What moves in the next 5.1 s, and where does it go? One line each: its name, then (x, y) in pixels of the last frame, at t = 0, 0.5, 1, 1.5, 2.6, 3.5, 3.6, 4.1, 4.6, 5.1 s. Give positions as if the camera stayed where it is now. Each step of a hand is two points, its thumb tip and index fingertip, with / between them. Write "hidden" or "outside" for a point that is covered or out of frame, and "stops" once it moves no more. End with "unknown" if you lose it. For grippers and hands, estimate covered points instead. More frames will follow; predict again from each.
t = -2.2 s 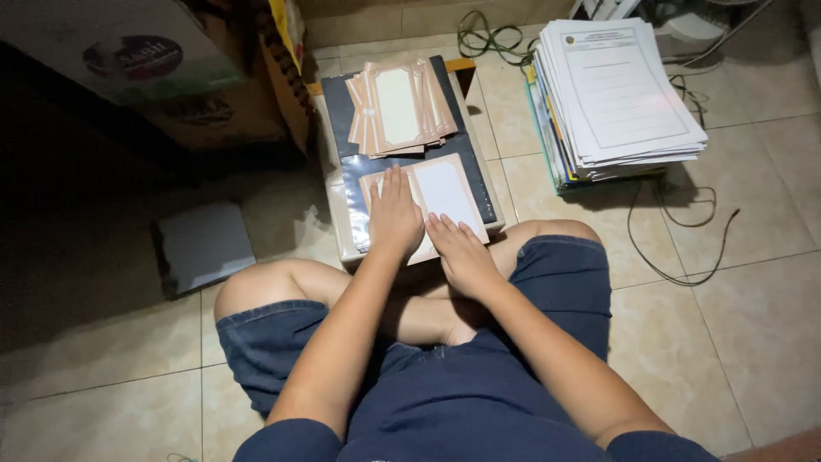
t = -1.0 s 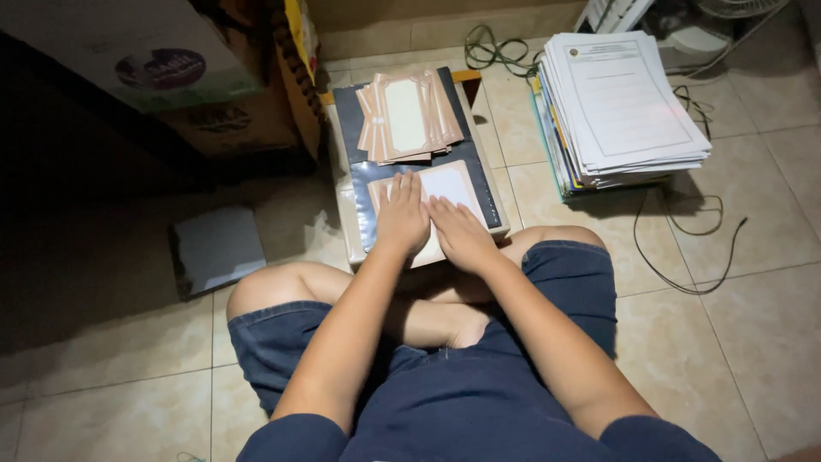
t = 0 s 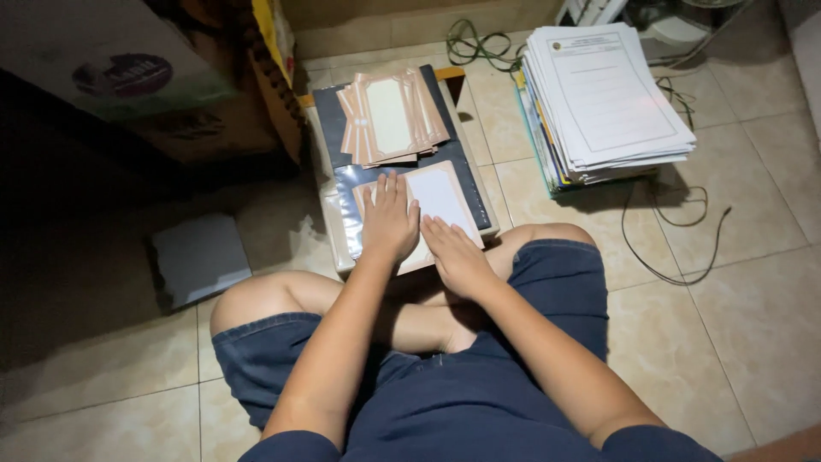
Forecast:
low box table topped with a black folder: (399, 167) (399, 167) (399, 167) (399, 167) (395, 158) (398, 131) (391, 129) (394, 115) (391, 142) (401, 158)
peach-bordered invitation card: (393, 226) (393, 224) (392, 222) (399, 218) (387, 113) stops
left hand: (416, 203)/(400, 180) (407, 207)/(401, 178) (415, 229)/(406, 198) (442, 283)/(431, 229) (350, 213)/(331, 193) (343, 178)/(333, 153) (340, 177)/(331, 151) (347, 137)/(328, 135) (339, 175)/(323, 168) (336, 223)/(335, 204)
right hand: (439, 251)/(420, 224) (436, 244)/(413, 217) (415, 194)/(403, 171) (444, 225)/(436, 200) (468, 189)/(485, 173) (476, 149)/(476, 147) (474, 148)/(477, 144) (477, 134)/(476, 133) (480, 166)/(476, 165) (490, 181)/(489, 178)

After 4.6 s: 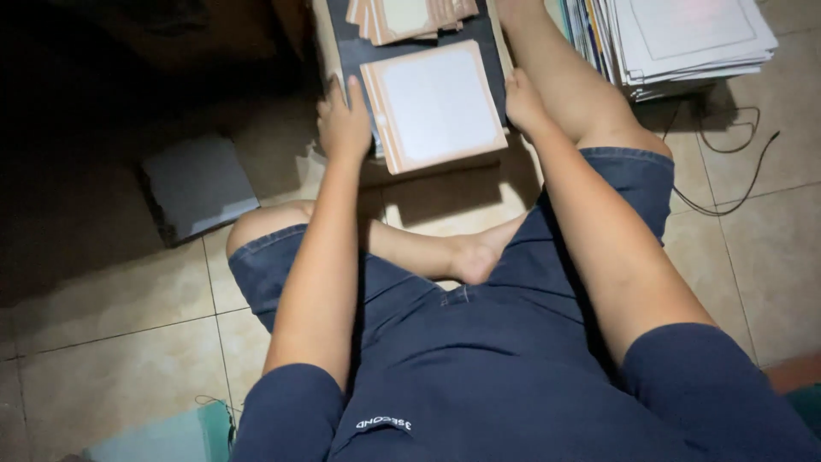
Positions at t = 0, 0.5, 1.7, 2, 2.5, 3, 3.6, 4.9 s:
low box table topped with a black folder: (413, 46) (425, 65) (421, 65) (412, 65) (421, 61) (416, 73) (420, 65) (420, 65)
peach-bordered invitation card: (436, 105) (436, 105) (436, 105) (436, 105) (436, 105) (453, 126) (446, 128) (423, 135)
left hand: (355, 83)/(336, 77) (352, 140)/(350, 120) (343, 147)/(331, 124) (425, 229)/(416, 211) (415, 233)/(417, 221) (399, 128)/(389, 104) (413, 131)/(375, 103) (402, 94)/(380, 58)
right hand: (512, 78)/(507, 78) (523, 95)/(521, 93) (517, 99)/(515, 109) (517, 92)/(512, 101) (518, 95)/(521, 105) (520, 96)/(517, 112) (525, 105)/(524, 90) (451, 157)/(446, 124)

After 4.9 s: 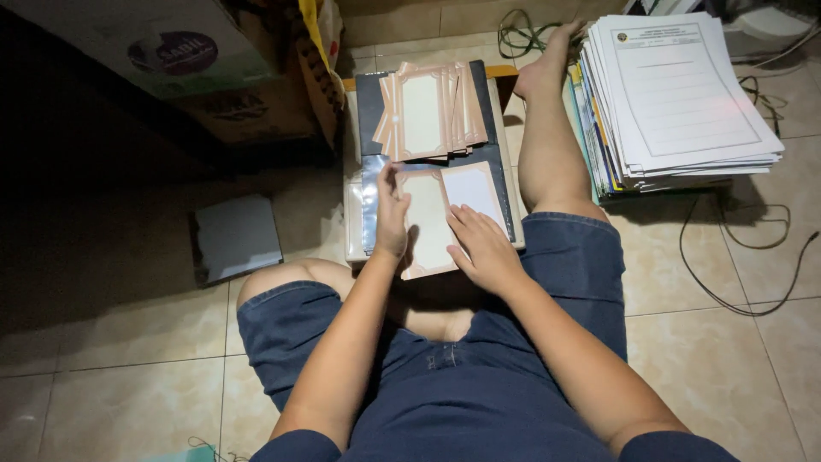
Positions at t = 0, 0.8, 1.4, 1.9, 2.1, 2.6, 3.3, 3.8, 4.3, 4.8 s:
left hand: (408, 192)/(393, 160) (436, 206)/(434, 177) (436, 203)/(433, 174) (437, 204)/(432, 177) (436, 205)/(431, 180) (437, 203)/(432, 178) (436, 205)/(432, 177) (441, 216)/(437, 185) stops
right hand: (449, 248)/(447, 218) (460, 243)/(447, 214) (459, 239)/(446, 213) (453, 210)/(443, 184) (460, 245)/(451, 216) (453, 230)/(442, 204) (461, 241)/(445, 213) (448, 206)/(445, 180) (452, 213)/(447, 185) (462, 235)/(445, 207)

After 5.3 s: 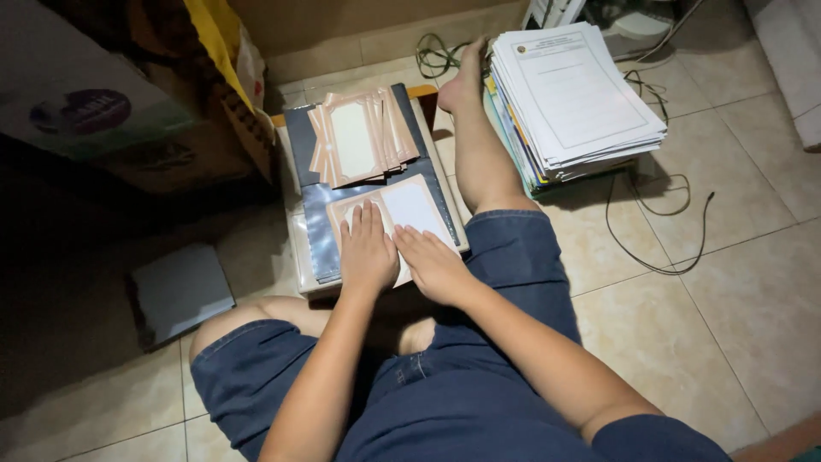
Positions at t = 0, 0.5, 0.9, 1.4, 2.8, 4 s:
peach-bordered invitation card: (372, 243) (373, 241) (373, 240) (371, 242) (366, 253) (347, 142)
peach-bordered invitation card: (412, 207) (412, 207) (412, 207) (412, 207) (412, 207) (383, 235)
left hand: (385, 238)/(374, 208) (387, 236)/(375, 208) (388, 238)/(376, 209) (389, 237)/(376, 208) (361, 296)/(375, 263) (393, 239)/(390, 231)
right hand: (414, 262)/(392, 235) (402, 243)/(390, 217) (395, 222)/(383, 196) (402, 241)/(390, 214) (412, 212)/(394, 193) (427, 236)/(431, 211)

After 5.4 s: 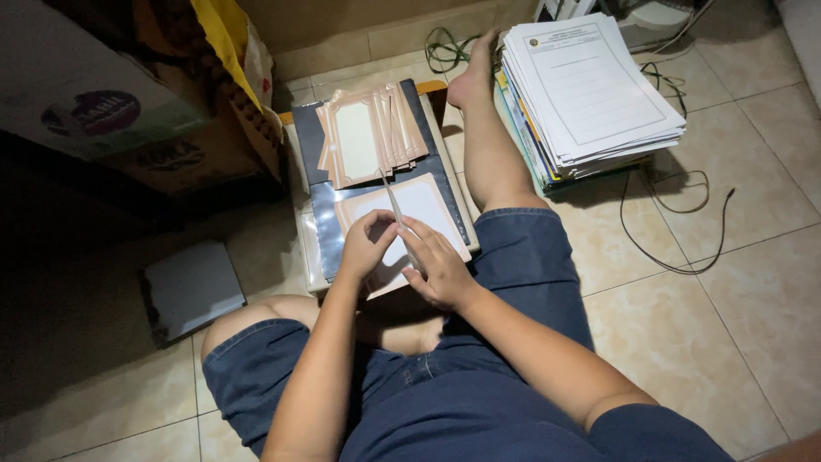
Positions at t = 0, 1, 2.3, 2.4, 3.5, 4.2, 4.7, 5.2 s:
peach-bordered invitation card: (402, 227) (388, 237) (377, 250) stops
left hand: (401, 226)/(397, 220) (392, 224)/(392, 218) (391, 224)/(385, 198) stops
right hand: (401, 270)/(397, 228) (416, 258)/(400, 225) (417, 249)/(399, 223) (414, 240)/(398, 214) (408, 228)/(393, 207) (406, 223)/(396, 198) (423, 255)/(398, 232) (423, 255)/(397, 228)

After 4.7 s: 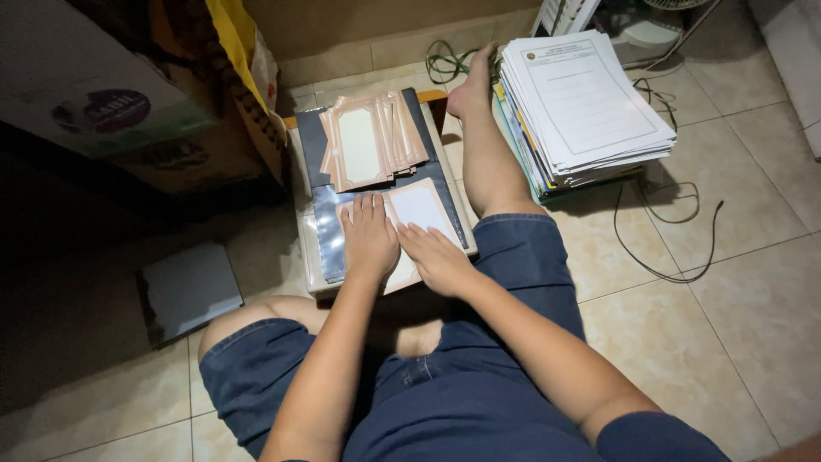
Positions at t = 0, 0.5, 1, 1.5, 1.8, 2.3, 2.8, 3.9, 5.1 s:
left hand: (387, 221)/(378, 197) (386, 220)/(378, 197) (389, 218)/(384, 195) (398, 242)/(392, 217) (394, 220)/(386, 196) (392, 223)/(384, 199) (396, 236)/(390, 211) (395, 237)/(389, 211) (394, 233)/(383, 205)
right hand: (420, 256)/(396, 233) (420, 256)/(395, 229) (402, 227)/(390, 202) (409, 241)/(397, 216) (416, 251)/(402, 227) (404, 234)/(393, 209) (406, 235)/(397, 209) (412, 259)/(403, 235) (413, 259)/(403, 231)

